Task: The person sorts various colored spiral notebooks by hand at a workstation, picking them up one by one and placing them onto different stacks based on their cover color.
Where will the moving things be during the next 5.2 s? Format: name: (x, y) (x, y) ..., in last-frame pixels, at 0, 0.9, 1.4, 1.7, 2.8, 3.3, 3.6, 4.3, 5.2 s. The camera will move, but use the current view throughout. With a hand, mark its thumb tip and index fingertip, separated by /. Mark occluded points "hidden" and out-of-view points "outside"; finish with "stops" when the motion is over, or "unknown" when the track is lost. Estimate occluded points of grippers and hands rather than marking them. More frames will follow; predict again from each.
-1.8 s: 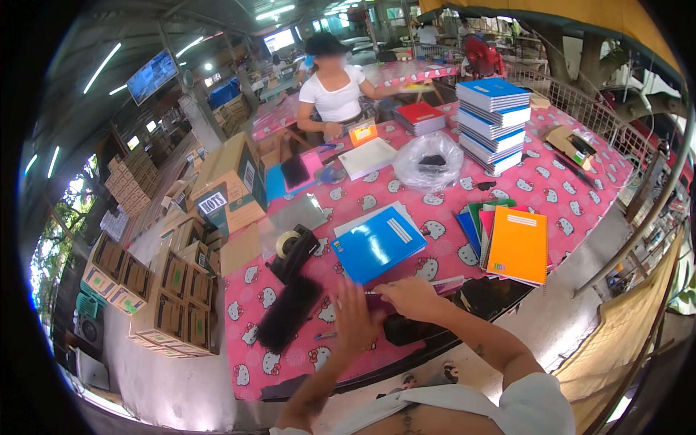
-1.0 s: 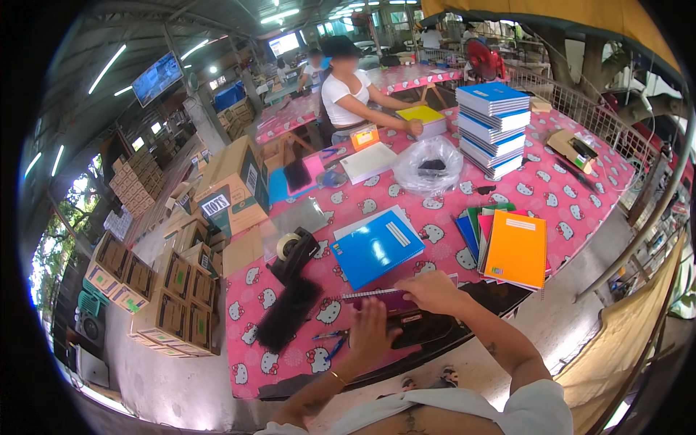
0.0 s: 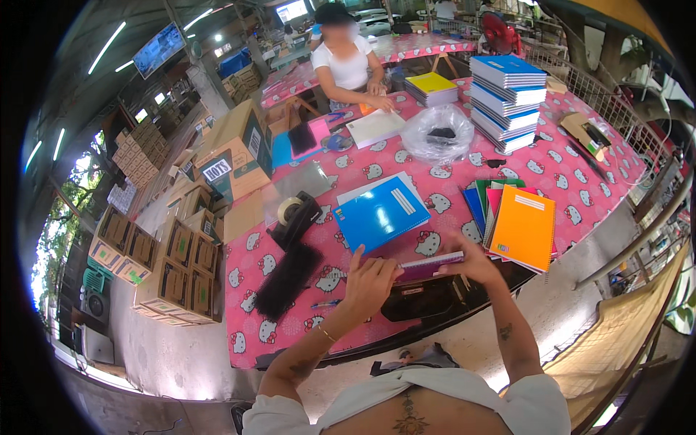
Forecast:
purple spiral notebook: (411, 270) (403, 271) (396, 269) (394, 270) (427, 266) (428, 270) (405, 267) (522, 198) (535, 236)
pile of assorted colored notebooks: (515, 225) (515, 225) (515, 225) (515, 225) (515, 225) (515, 225) (515, 225) (545, 240) (539, 221)
blue-handled pliers: (327, 306) (327, 306) (327, 306) (327, 306) (353, 317) (359, 296) (331, 314) (352, 303) (352, 303)
left hand: (398, 273)/(389, 254) (415, 282)/(395, 251) (432, 283)/(419, 249) (442, 259)/(424, 225) (338, 310)/(350, 306) (350, 291)/(361, 291) (334, 315)/(333, 302) (484, 199)/(474, 196) (507, 216)/(506, 201)
right hand: (441, 269)/(439, 232) (428, 273)/(419, 258) (427, 272)/(418, 259) (430, 273)/(419, 259) (381, 288)/(369, 273) (373, 271)/(372, 263) (414, 260)/(415, 235) (536, 214)/(544, 210) (563, 257)/(575, 231)

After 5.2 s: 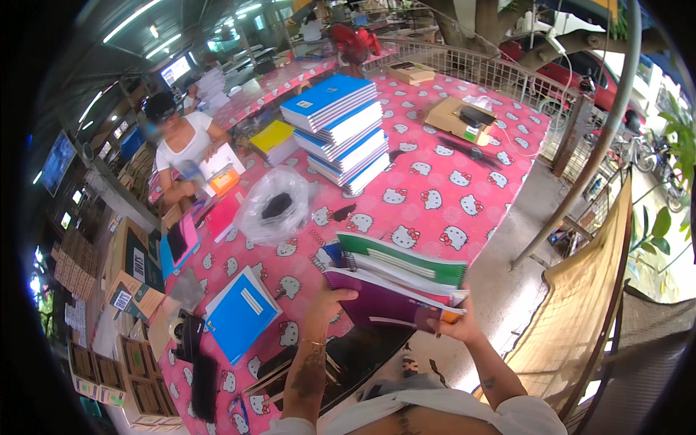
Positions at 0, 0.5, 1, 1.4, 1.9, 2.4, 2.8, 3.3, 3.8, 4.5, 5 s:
purple spiral notebook: (386, 307) (407, 314) (410, 309) (412, 309) (410, 307) (410, 305) (413, 307) (419, 299) (364, 265) stops
pile of assorted colored notebooks: (397, 277) (416, 287) (415, 281) (415, 282) (418, 279) (414, 279) (415, 279) (418, 264) (366, 272) stops
black slotted notebook holder: (281, 370) (281, 370) (281, 370) (281, 370) (281, 370) (281, 370) (281, 370) (281, 370) (281, 370) (286, 378) (295, 376)
left hand: (349, 293)/(347, 270) (373, 302)/(362, 252) (387, 301)/(373, 263) (381, 293)/(369, 249) (372, 266)/(367, 254) (372, 274)/(371, 248) (369, 281)/(370, 259) (385, 282)/(378, 273) (337, 265)/(343, 267) (257, 339)/(246, 326) (251, 333)/(246, 324)
right hand: (427, 324)/(442, 282) (440, 319)/(488, 264) (436, 311)/(466, 271) (437, 316)/(476, 267) (436, 308)/(476, 258) (435, 307)/(468, 262) (436, 309)/(464, 268) (435, 302)/(455, 266) (370, 239)/(374, 242) (289, 388)/(267, 371) (294, 378)/(274, 371)

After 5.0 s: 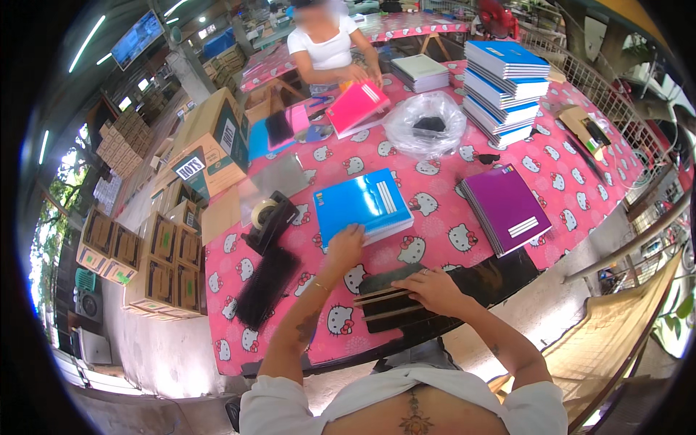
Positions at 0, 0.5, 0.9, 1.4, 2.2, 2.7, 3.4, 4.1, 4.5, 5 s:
light blue notebook: (362, 208) (376, 193) (419, 261) (412, 275) (391, 285) (385, 291) (385, 293) (389, 293) (385, 297) (390, 288)
black spiral binding coil: hidden hidden hidden hidden hidden (264, 302) (304, 307) (311, 302) (317, 298) (339, 281)
left hand: (366, 237)/(363, 227) (360, 200)/(357, 196) (408, 250)/(409, 242) (405, 276)/(401, 268) (291, 290)/(282, 278) (276, 282)/(268, 268) (319, 301)/(320, 298) (331, 301)/(328, 288) (333, 302)/(327, 287) (355, 283)/(320, 256)
right hand: (411, 297)/(394, 284) (426, 257)/(432, 221) (450, 268)/(448, 257) (437, 279)/(436, 268) (423, 287)/(435, 258) (335, 294)/(334, 285) (336, 296)/(335, 288) (343, 296)/(339, 287) (362, 294)/(352, 286) (362, 289)/(357, 282)

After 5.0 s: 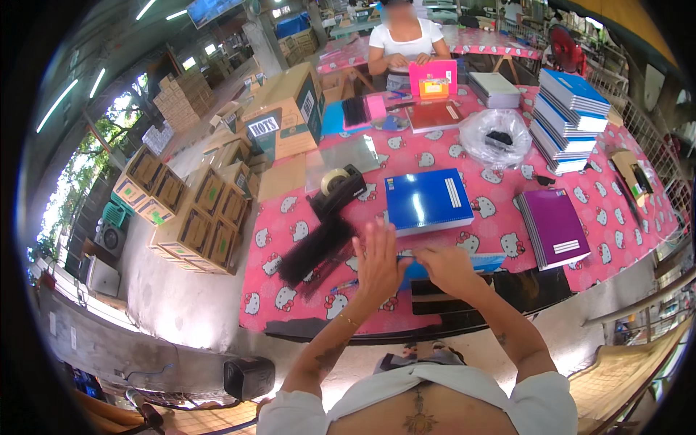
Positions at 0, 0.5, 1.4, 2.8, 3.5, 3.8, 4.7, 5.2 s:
light blue notebook: (448, 266) (447, 266) (452, 266) (437, 265) (444, 257) (444, 256) (453, 269) (463, 278)
blue-handled pliers: (346, 287) (346, 287) (346, 287) (346, 287) (346, 287) (346, 287) (346, 287) (362, 299)
black spiral binding coil: (397, 256) (414, 255) (444, 259) (431, 252) (442, 244) (441, 243) (452, 263) (466, 259)
left hand: (410, 261)/(386, 227) (418, 252)/(394, 219) (430, 275)/(425, 256) (451, 294)/(439, 258) (473, 283)/(465, 247) (476, 297)/(473, 262) (429, 285)/(408, 254) (356, 292)/(359, 285)
right hand: (420, 264)/(417, 257) (444, 264)/(442, 253) (472, 270)/(467, 249) (469, 265)/(464, 256) (470, 267)/(464, 253) (470, 272)/(464, 257) (471, 289)/(478, 277) (417, 284)/(415, 267)

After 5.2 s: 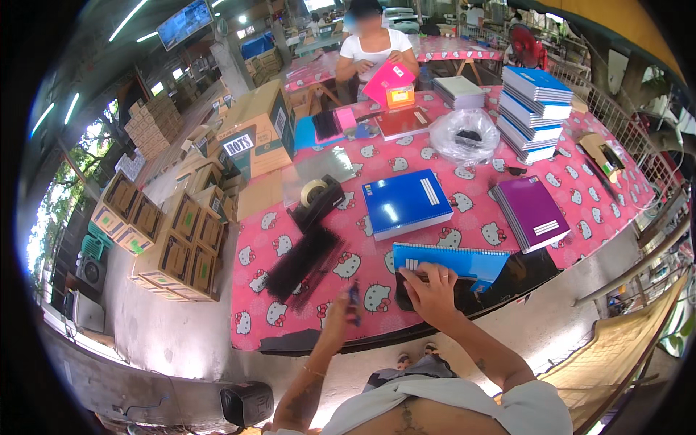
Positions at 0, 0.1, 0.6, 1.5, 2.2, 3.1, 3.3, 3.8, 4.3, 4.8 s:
light blue notebook: (451, 266) (445, 268) (451, 271) (530, 200) (529, 218) (534, 208) stops
dark blue notebook: (407, 202) (407, 202) (407, 202) (407, 202) (407, 202) (399, 194) (431, 187) (473, 249) (470, 254) (431, 268)
blue-handled pliers: (353, 303) (366, 307) (383, 279) (350, 292) stops
left hand: (346, 298)/(348, 292) (355, 300)/(364, 296) (373, 268)/(390, 272) (351, 278)/(346, 264) (407, 224)/(406, 207) (406, 215)/(399, 216) (417, 182)/(411, 180) (471, 237)/(467, 227) (466, 240)/(468, 228) (400, 273)/(406, 249)
right hand: (406, 281)/(402, 264) (397, 266)/(398, 250) (401, 254)/(406, 250) (554, 183)/(552, 182) (549, 201)/(553, 201) (438, 224)/(443, 211) (458, 214)/(469, 190) (478, 273)/(482, 263) (478, 275)/(481, 267) (460, 283)/(475, 258)

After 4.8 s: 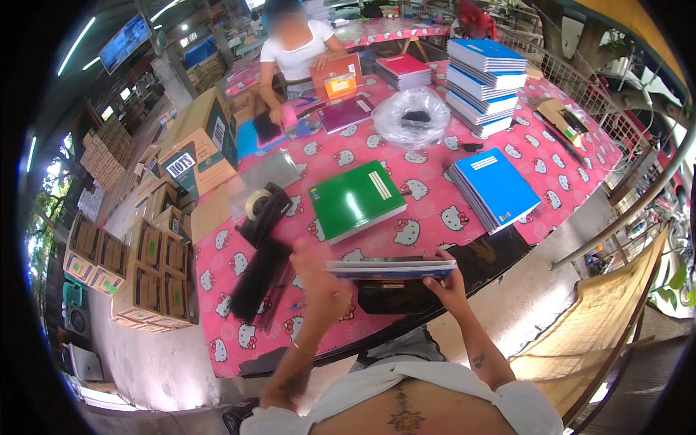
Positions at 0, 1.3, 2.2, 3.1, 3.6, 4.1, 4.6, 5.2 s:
dark blue notebook: (389, 269) (406, 259) (411, 257) (397, 256) (410, 255) (401, 253) (399, 252) (392, 260)
black spiral binding coil: hidden (306, 287) (317, 277) (335, 260) (361, 256) (369, 246) (386, 243) (399, 249)
left hand: (356, 282)/(358, 257) (333, 276)/(330, 268) (340, 272)/(333, 264) (370, 285)/(344, 260) (373, 268)/(344, 240) (376, 259)/(352, 228) (382, 253)/(364, 219) (402, 276)/(391, 246)
right hand: (424, 280)/(436, 250) (347, 266)/(345, 260) (353, 267)/(353, 260) (371, 262)/(363, 252) (383, 264)/(377, 255) (397, 256)/(392, 245) (396, 256)/(391, 227) (428, 262)/(422, 247)

